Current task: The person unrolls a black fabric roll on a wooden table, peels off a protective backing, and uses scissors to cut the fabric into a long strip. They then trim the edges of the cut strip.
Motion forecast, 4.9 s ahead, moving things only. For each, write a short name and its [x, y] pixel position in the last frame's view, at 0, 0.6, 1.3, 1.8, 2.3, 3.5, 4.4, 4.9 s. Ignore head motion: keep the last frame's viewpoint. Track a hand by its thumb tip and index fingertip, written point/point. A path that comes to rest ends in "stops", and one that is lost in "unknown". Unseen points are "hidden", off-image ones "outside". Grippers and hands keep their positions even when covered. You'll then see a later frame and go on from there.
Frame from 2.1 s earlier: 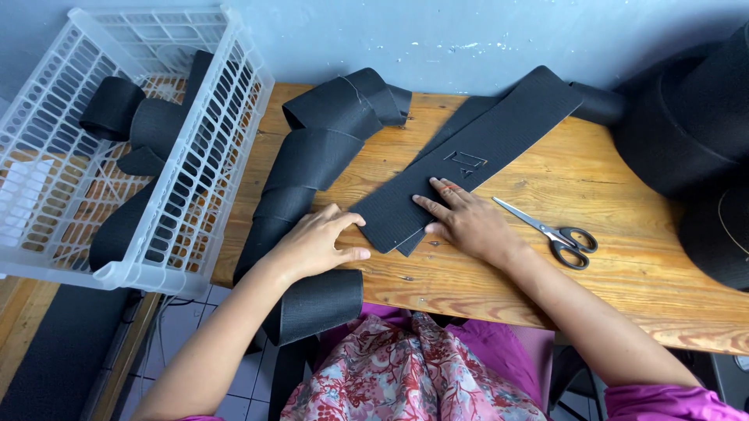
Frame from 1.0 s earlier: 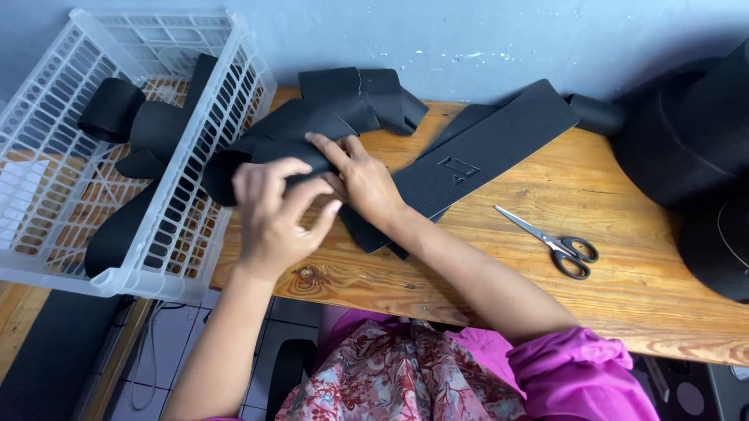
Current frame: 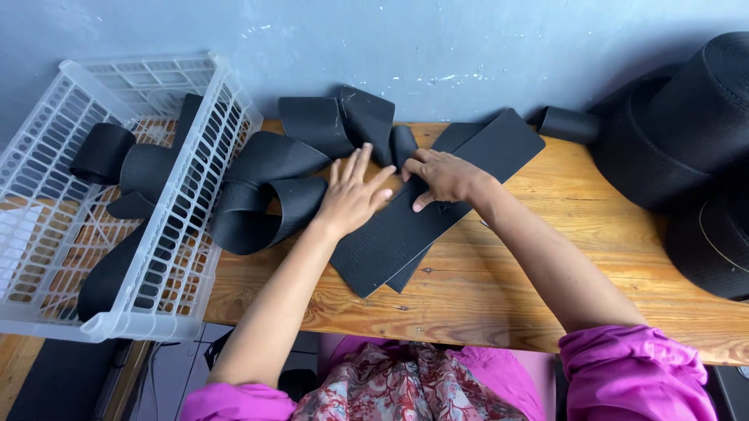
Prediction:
black fabric strips with cut-out logo: [435, 205] [434, 143] [442, 143] [400, 160] [387, 187] [425, 199] [432, 198] [439, 194]
left hand: [388, 192]/[391, 171] [293, 149]/[343, 127] [354, 160]/[350, 143] [254, 166]/[244, 170] [232, 202]/[224, 202] [296, 215]/[290, 210] [302, 204]/[298, 200] [312, 195]/[310, 185]
right hand: [413, 212]/[409, 181] [425, 143]/[432, 135] [452, 139]/[455, 137] [505, 157]/[514, 141] [518, 184]/[525, 164] [554, 183]/[567, 174] [566, 183]/[580, 178] [565, 185]/[575, 180]

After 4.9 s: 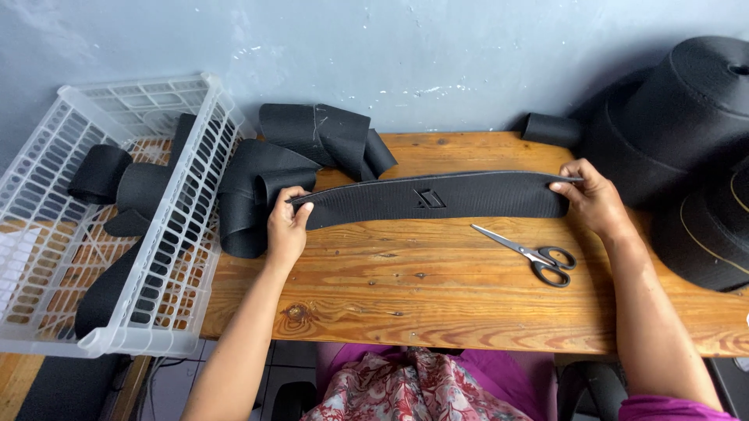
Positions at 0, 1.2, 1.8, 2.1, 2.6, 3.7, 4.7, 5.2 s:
black fabric strips with cut-out logo: [429, 198] [425, 194] [437, 168] [440, 199] [426, 225] [451, 209] [430, 211] [413, 217]
left hand: [308, 204]/[305, 195] [286, 187]/[271, 173] [292, 152]/[272, 127] [289, 149]/[281, 141] [313, 148]/[294, 131] [296, 148]/[287, 136] [292, 133]/[291, 127] [275, 130]/[276, 117]
right hand: [554, 185]/[563, 180] [554, 187]/[569, 181] [587, 176]/[604, 177] [620, 232]/[602, 246] [546, 287]/[539, 287] [609, 246]/[629, 239] [563, 269]/[581, 268] [538, 295]/[557, 290]

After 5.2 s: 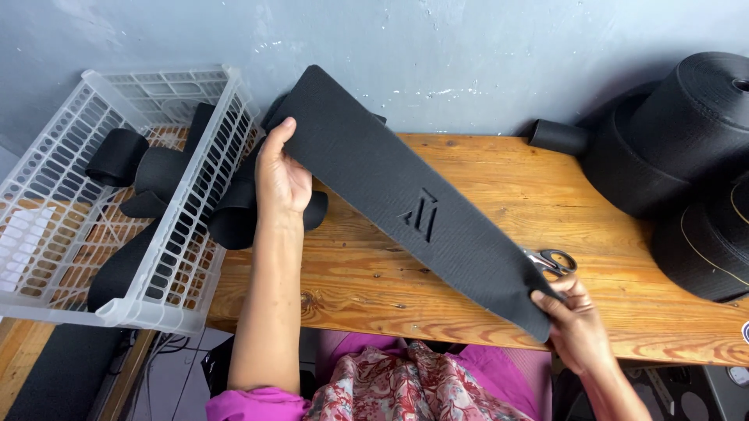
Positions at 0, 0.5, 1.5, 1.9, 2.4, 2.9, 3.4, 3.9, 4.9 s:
black fabric strips with cut-out logo: [419, 214] [406, 229] [419, 190] [426, 208] [429, 202] [437, 197] [435, 195] stops
left hand: [291, 122]/[293, 109] [312, 113]/[303, 94] [413, 49]/[424, 31] [428, 93]/[438, 75] [418, 103]/[419, 92] [421, 114]/[424, 103] [422, 109]/[424, 107] [424, 113]/[426, 107] [435, 112]/[433, 109]
right hand: [537, 297]/[556, 294] [498, 343]/[506, 342] [450, 280]/[479, 263] [472, 103]/[484, 88] [462, 93]/[457, 91] [471, 98]/[465, 103] [472, 100]/[466, 103] [474, 100]/[468, 97] [462, 103]/[454, 100]

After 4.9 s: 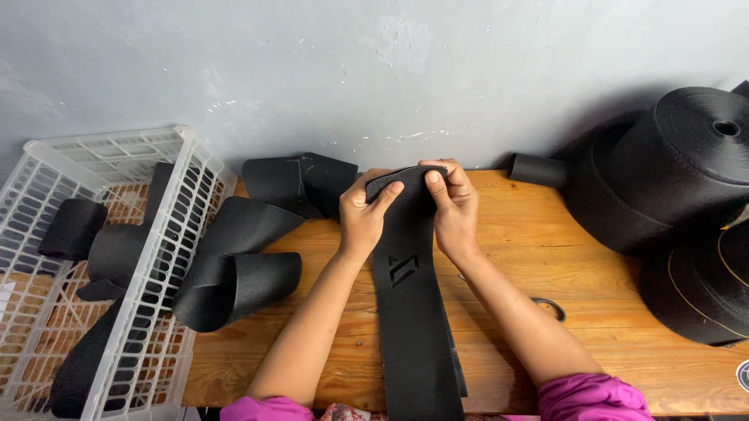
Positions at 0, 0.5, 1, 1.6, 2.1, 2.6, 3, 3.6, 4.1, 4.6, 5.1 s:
black-handled scissors: [541, 305] [541, 305] [541, 305] [541, 305] [541, 305] [521, 308] [481, 310] stops
left hand: [403, 180]/[401, 177] [403, 175]/[400, 195] [405, 179]/[405, 178] [400, 177]/[401, 168] [396, 177]/[398, 168] [390, 180]/[395, 169] [405, 185]/[408, 178] stops
right hand: [431, 169]/[423, 165] [433, 172]/[426, 168] [435, 172]/[425, 169] [428, 170]/[419, 162] [455, 198]/[458, 180] [527, 330]/[539, 309] [439, 192]/[444, 166] [425, 179]/[428, 178] [427, 179]/[428, 179] [424, 181]/[428, 181] [419, 182]/[422, 174]

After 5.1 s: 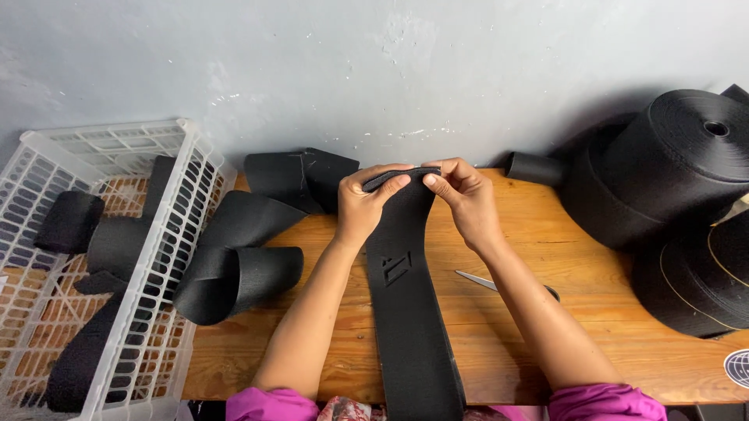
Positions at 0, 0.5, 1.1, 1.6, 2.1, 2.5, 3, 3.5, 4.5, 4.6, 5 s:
black-handled scissors: [489, 284] [515, 293] [525, 231] [481, 153] [484, 142] [484, 142] [488, 145] [482, 155] [474, 195] [474, 200] [473, 193]
left hand: [412, 175]/[412, 167] [402, 174]/[405, 167] [408, 172]/[409, 165] [402, 170]/[401, 163] [407, 165]/[406, 157] [403, 167]/[403, 157] [406, 167]/[403, 159] [409, 171]/[411, 156] [416, 165]/[421, 152] stops
right hand: [422, 176]/[425, 169] [535, 310]/[541, 288] [528, 257]/[524, 241] [429, 172]/[450, 155] [429, 161]/[453, 156] [424, 162]/[449, 156] [423, 163]/[449, 158] [423, 163]/[448, 158] [469, 233]/[482, 210] [470, 235]/[484, 213] [467, 226]/[483, 205]

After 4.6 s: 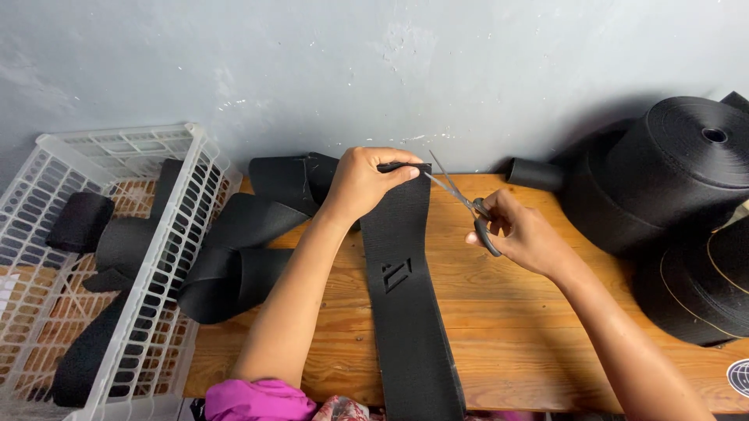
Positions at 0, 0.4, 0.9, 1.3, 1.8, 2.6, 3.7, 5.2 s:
black-handled scissors: [467, 203] [463, 196] [457, 191] stops
left hand: [416, 169]/[420, 157] [417, 172]/[421, 158] [419, 173]/[425, 162] [423, 173]/[428, 162] [421, 173]/[425, 162] [421, 173]/[425, 163] [425, 174]/[426, 171] [424, 181]/[430, 172]
right hand: [469, 240]/[483, 218] [466, 230]/[483, 210] [466, 229]/[481, 206] [462, 226]/[478, 206] [455, 222]/[477, 202] [463, 219]/[480, 200] [464, 219]/[488, 200] [460, 227]/[482, 200]

